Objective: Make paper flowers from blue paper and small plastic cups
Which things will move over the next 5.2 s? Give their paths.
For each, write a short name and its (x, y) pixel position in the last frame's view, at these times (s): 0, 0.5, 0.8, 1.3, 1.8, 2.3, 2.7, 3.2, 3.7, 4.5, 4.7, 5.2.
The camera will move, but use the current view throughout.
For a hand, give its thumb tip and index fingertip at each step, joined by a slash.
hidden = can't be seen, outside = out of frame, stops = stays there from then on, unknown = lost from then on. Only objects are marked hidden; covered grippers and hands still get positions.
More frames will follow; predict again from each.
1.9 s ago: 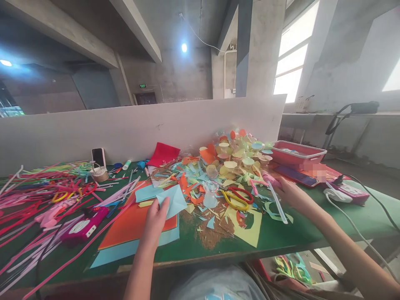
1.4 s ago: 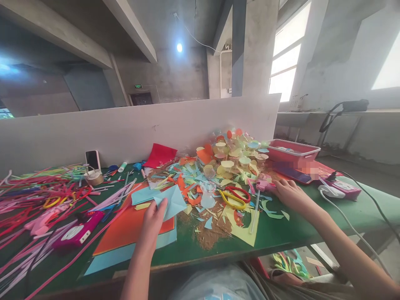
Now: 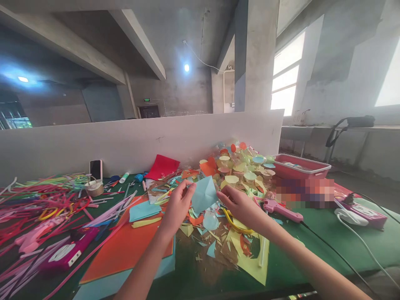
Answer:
light blue paper square: (204, 194) (207, 196) (207, 202) (209, 201) (210, 201) (210, 201) (211, 202) (211, 202) (205, 204) (207, 209) stops
left hand: (197, 184)/(194, 193) (197, 186)/(190, 199) (198, 193)/(189, 206) (200, 195)/(189, 206) (198, 195)/(190, 204) (199, 194)/(189, 203) (200, 196)/(190, 205) (200, 197)/(189, 206) (201, 197)/(193, 207) (202, 199)/(194, 209) (201, 198)/(194, 210) (196, 196)/(195, 206)
right hand: (217, 194)/(225, 203) (218, 192)/(229, 204) (218, 197)/(229, 206) (219, 198)/(229, 207) (220, 197)/(228, 208) (220, 197)/(230, 207) (222, 199)/(232, 207) (223, 196)/(231, 208) (209, 219)/(202, 201) (205, 228)/(203, 203) stops

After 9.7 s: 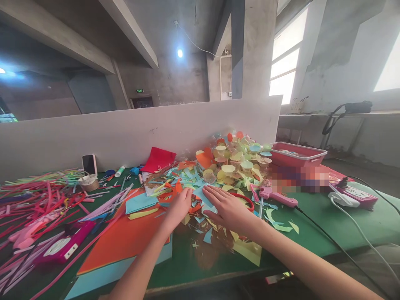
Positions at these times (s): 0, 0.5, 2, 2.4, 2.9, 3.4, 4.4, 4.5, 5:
light blue paper square: (202, 196) (207, 193) (208, 191) (208, 192) (208, 192) (209, 191) (209, 192) (209, 191) (211, 188)
left hand: (190, 191)/(192, 199) (201, 203)/(205, 199) (203, 197)/(203, 194) (176, 191)/(182, 194) (182, 193)/(187, 198) (192, 189)/(190, 196) (196, 194)/(195, 199) (196, 193)/(197, 196) (206, 200)/(203, 193)
right hand: (204, 213)/(202, 193) (211, 206)/(209, 187) (220, 197)/(209, 183) (219, 196)/(209, 184) (220, 196)/(210, 184) (220, 194)/(211, 184) (221, 194)/(213, 185) (221, 194)/(213, 186) (226, 192)/(216, 186)

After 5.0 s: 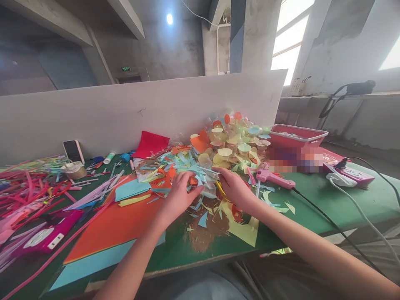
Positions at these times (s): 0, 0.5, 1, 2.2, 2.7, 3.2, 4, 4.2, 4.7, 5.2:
light blue paper square: (205, 173) (206, 175) (206, 173) (201, 168) (198, 165) (196, 164) (188, 160) (187, 160) (188, 161) hidden
clear plastic cup piece with blue end: (206, 186) (206, 188) (204, 186) (196, 179) (193, 176) (189, 175) (182, 169) (182, 170) (184, 171) hidden
scissors with yellow and red handles: (221, 188) (221, 188) (221, 188) (225, 190) (225, 188) (226, 171) (225, 174) (225, 174) (226, 176) (228, 178)
left hand: (200, 186)/(197, 179) (212, 195)/(206, 189) (209, 192)/(205, 189) (199, 182)/(196, 183) (196, 180)/(193, 182) (193, 177)/(185, 173) (185, 170)/(187, 177) stops
right hand: (221, 176)/(211, 170) (223, 182)/(212, 173) (222, 182)/(213, 174) (227, 187)/(230, 186) (229, 185)/(232, 187) (224, 176)/(231, 176) (220, 190)/(229, 174) (221, 190)/(229, 173) (226, 191)/(231, 174) (226, 187)/(232, 176)

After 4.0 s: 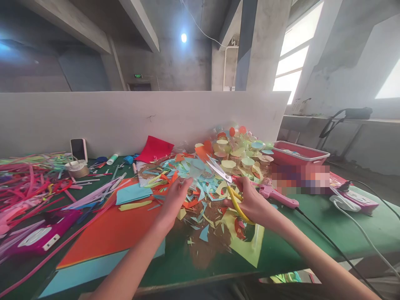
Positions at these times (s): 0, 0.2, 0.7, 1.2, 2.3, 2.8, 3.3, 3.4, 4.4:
light blue paper square: (194, 168) (193, 168) (194, 170) hidden (206, 171) (207, 170) stops
clear plastic cup piece with blue end: (189, 178) (189, 178) (190, 179) hidden (195, 182) stops
scissors with yellow and red handles: (230, 186) (229, 186) (230, 188) (232, 190) (232, 194) stops
right hand: (225, 202)/(234, 186) (225, 202)/(234, 186) (230, 203)/(235, 187) (230, 199)/(237, 189) (228, 198)/(238, 197) (227, 202)/(236, 197) (225, 201)/(234, 199) stops

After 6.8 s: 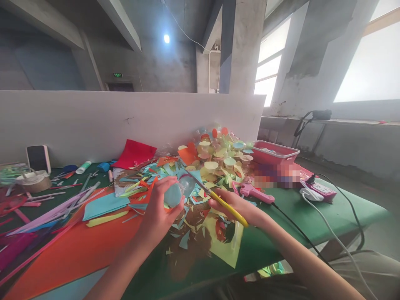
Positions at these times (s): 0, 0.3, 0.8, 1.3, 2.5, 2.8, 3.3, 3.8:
light blue paper square: (193, 178) (193, 179) (193, 176) (191, 175) (188, 180) (186, 180) stops
left hand: (181, 197)/(177, 182) (181, 196)/(176, 181) (178, 193)/(175, 180) (176, 193)/(175, 179) (178, 192)/(166, 178) (181, 192)/(171, 185) stops

